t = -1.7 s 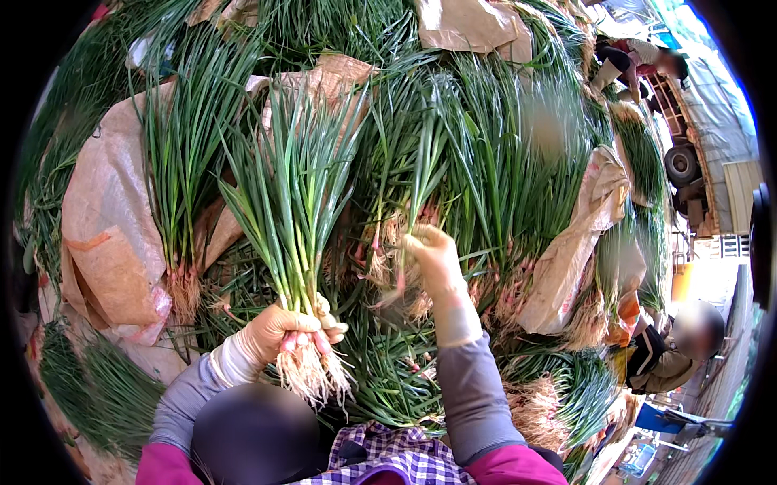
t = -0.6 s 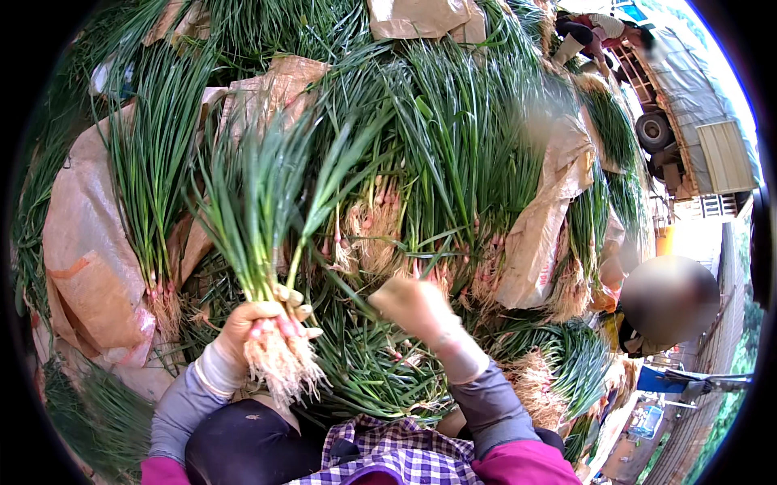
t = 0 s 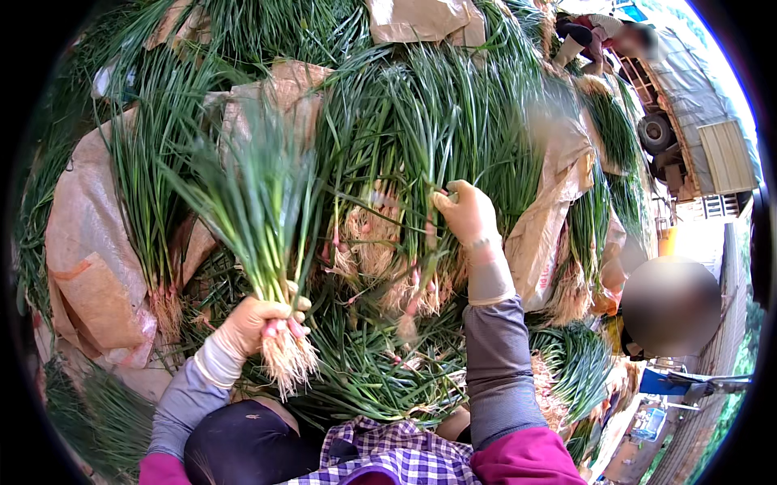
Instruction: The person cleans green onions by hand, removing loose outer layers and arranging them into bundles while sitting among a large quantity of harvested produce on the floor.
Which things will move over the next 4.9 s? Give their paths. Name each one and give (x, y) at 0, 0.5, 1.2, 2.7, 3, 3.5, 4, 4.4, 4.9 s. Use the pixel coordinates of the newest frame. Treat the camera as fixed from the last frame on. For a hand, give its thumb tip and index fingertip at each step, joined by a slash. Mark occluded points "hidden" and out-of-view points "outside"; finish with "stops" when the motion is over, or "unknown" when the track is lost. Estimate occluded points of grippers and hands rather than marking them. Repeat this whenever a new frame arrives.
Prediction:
large bunch of green onions: (265, 249) (248, 252) (348, 328) hidden hidden outside (182, 477) (171, 474) (171, 474)
left hand: (289, 315)/(298, 293) (276, 336)/(294, 315) (368, 404)/(381, 392) outside unknown
right hand: (447, 196)/(453, 197) (400, 283)/(417, 287) (414, 345)/(408, 348) outside outside (392, 442)/(375, 387) (384, 424)/(379, 376) (377, 429)/(373, 383) (378, 407)/(376, 373)

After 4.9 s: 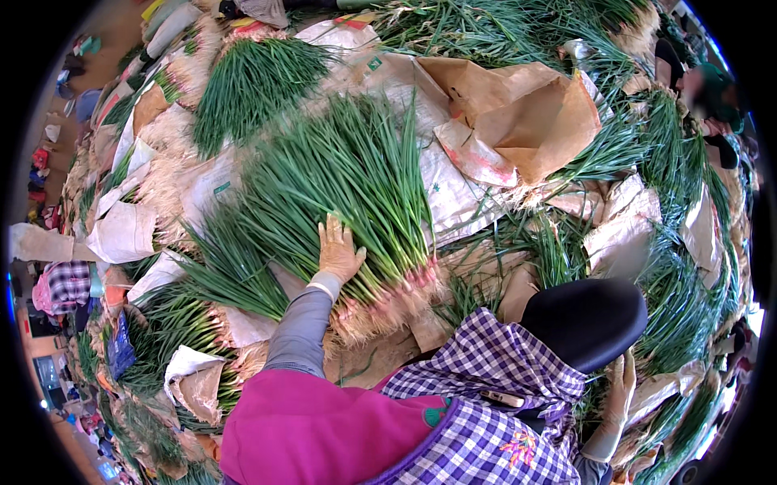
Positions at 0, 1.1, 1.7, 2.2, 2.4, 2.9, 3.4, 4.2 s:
left hand: (361, 251)/(345, 223) (318, 185)/(316, 187) (317, 147)/(321, 150) (311, 156)/(318, 161) (315, 144)/(319, 144) (348, 243)/(356, 238) (370, 269)/(374, 269) (426, 249)/(422, 235)
right hand: (621, 359)/(622, 348) (615, 370)/(615, 359) (611, 378)/(612, 366) (609, 377)/(610, 366) (608, 376)/(609, 364) (606, 381)/(609, 369) (600, 381)/(602, 370) (584, 363)/(590, 366)

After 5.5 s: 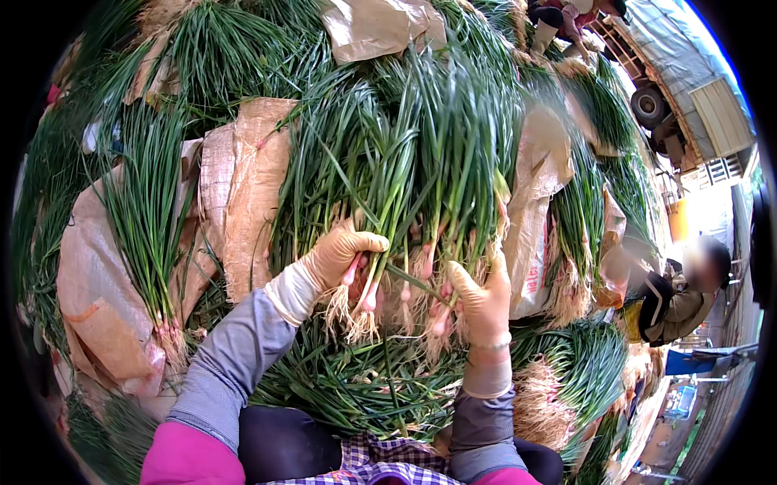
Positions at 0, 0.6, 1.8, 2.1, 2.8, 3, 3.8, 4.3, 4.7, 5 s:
bunch of green onions with pink bulbs: hidden hidden hidden hidden (335, 267) (246, 263) (310, 275) (266, 272) (234, 245) (293, 281)
left hand: (382, 240)/(389, 223) (311, 276)/(291, 248) (333, 335)/(332, 315) (346, 347)/(348, 333) (325, 340)/(332, 346) (266, 302)/(279, 301) (329, 345)/(328, 344) (282, 328)/(294, 320) (270, 325)/(281, 321) (312, 346)/(317, 340)
right hand: (452, 264)/(469, 237) (410, 294)/(406, 289) (420, 286)/(416, 279) (398, 258)/(406, 249) (353, 294)/(354, 299) (350, 328)/(367, 329) (344, 316)/(344, 320) (359, 282)/(370, 293) (380, 288)/(382, 291) (306, 327)/(311, 334)

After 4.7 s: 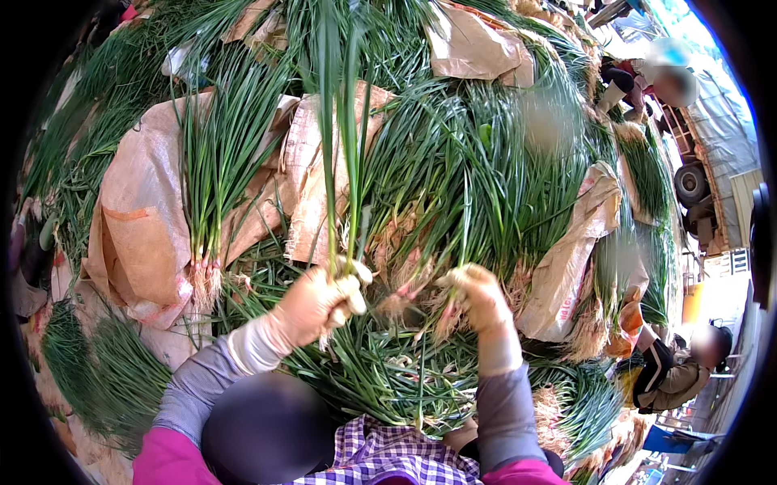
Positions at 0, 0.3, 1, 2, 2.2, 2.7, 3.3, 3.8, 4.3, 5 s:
bunch of green onions with pink bulbs: (342, 194) (374, 247) (358, 242) (384, 252) (380, 250) (364, 252) (343, 222) (282, 182) (296, 211) (310, 216)
left hand: (353, 278)/(365, 277) (376, 313)/(379, 309) (349, 298)/(360, 292) (392, 310)/(389, 309) (383, 306)/(381, 306) (351, 303)/(364, 304) (295, 292)/(340, 268) (293, 302)/(328, 240) (296, 279)/(312, 284) (336, 294)/(348, 250)
right hand: (452, 274)/(450, 279) (375, 294)/(374, 302) (410, 277)/(421, 286) (402, 287)/(395, 289) (398, 283)/(391, 291) (405, 335)/(405, 331) (411, 286)/(419, 287) (492, 245)/(499, 246) (413, 215)/(430, 220) (447, 383)/(429, 375)

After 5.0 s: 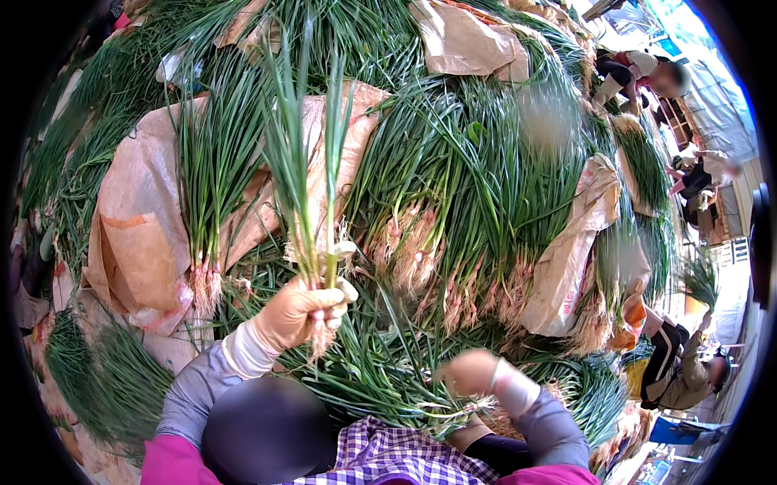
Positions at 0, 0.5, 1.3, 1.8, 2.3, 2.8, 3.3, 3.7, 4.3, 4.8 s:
bunch of green onions with pink bulbs: (310, 218) (342, 233) (334, 212) (359, 246) (369, 249) (261, 208) (301, 230) (363, 203) (365, 253) (367, 261)
left hand: (338, 296)/(349, 251) (365, 310)/(372, 296) (354, 301)/(364, 283) (375, 320)/(373, 321) (372, 326)/(374, 327) (227, 295)/(268, 249) (295, 330)/(333, 266) (377, 303)/(397, 260) (364, 325)/(383, 310) (391, 325)/(398, 316)
right hand: (452, 383)/(435, 374) (454, 214)/(453, 222) (450, 234)/(447, 237) (378, 315)/(375, 309) (393, 284)/(386, 288) (481, 246)/(532, 241) (518, 227)/(549, 206) (501, 217)/(531, 179) (495, 255)/(495, 248) (479, 288)/(487, 283)

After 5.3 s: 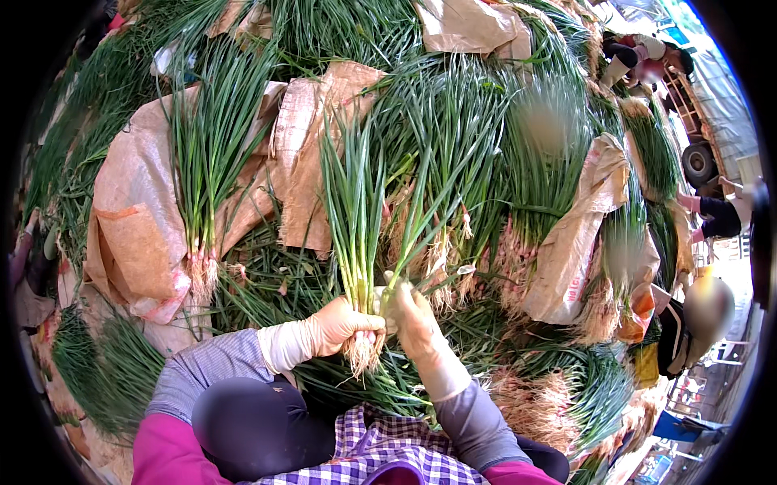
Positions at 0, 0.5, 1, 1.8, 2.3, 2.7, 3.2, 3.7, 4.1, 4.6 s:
bunch of green onions with pink bulbs: (357, 249) (340, 238) (321, 228) (321, 227) (331, 232) (338, 225) (360, 245) (360, 238) (337, 208) (351, 221)
left hand: (384, 321)/(387, 314) (351, 308)/(361, 297) (344, 287)/(356, 261) (333, 298)/(347, 272) (342, 291)/(360, 281) (348, 304)/(359, 297) (384, 313)/(385, 312) (369, 310)/(380, 308) (346, 282)/(352, 282) (363, 306)/(375, 281)
right hand: (403, 284)/(386, 285) (418, 289)/(420, 293) (443, 208)/(466, 215) (476, 226)/(497, 216) (526, 221)/(532, 214) (491, 180)/(488, 184) (386, 291)/(384, 295) (386, 267)/(375, 278) (468, 255)/(466, 258) (512, 215)/(512, 224)

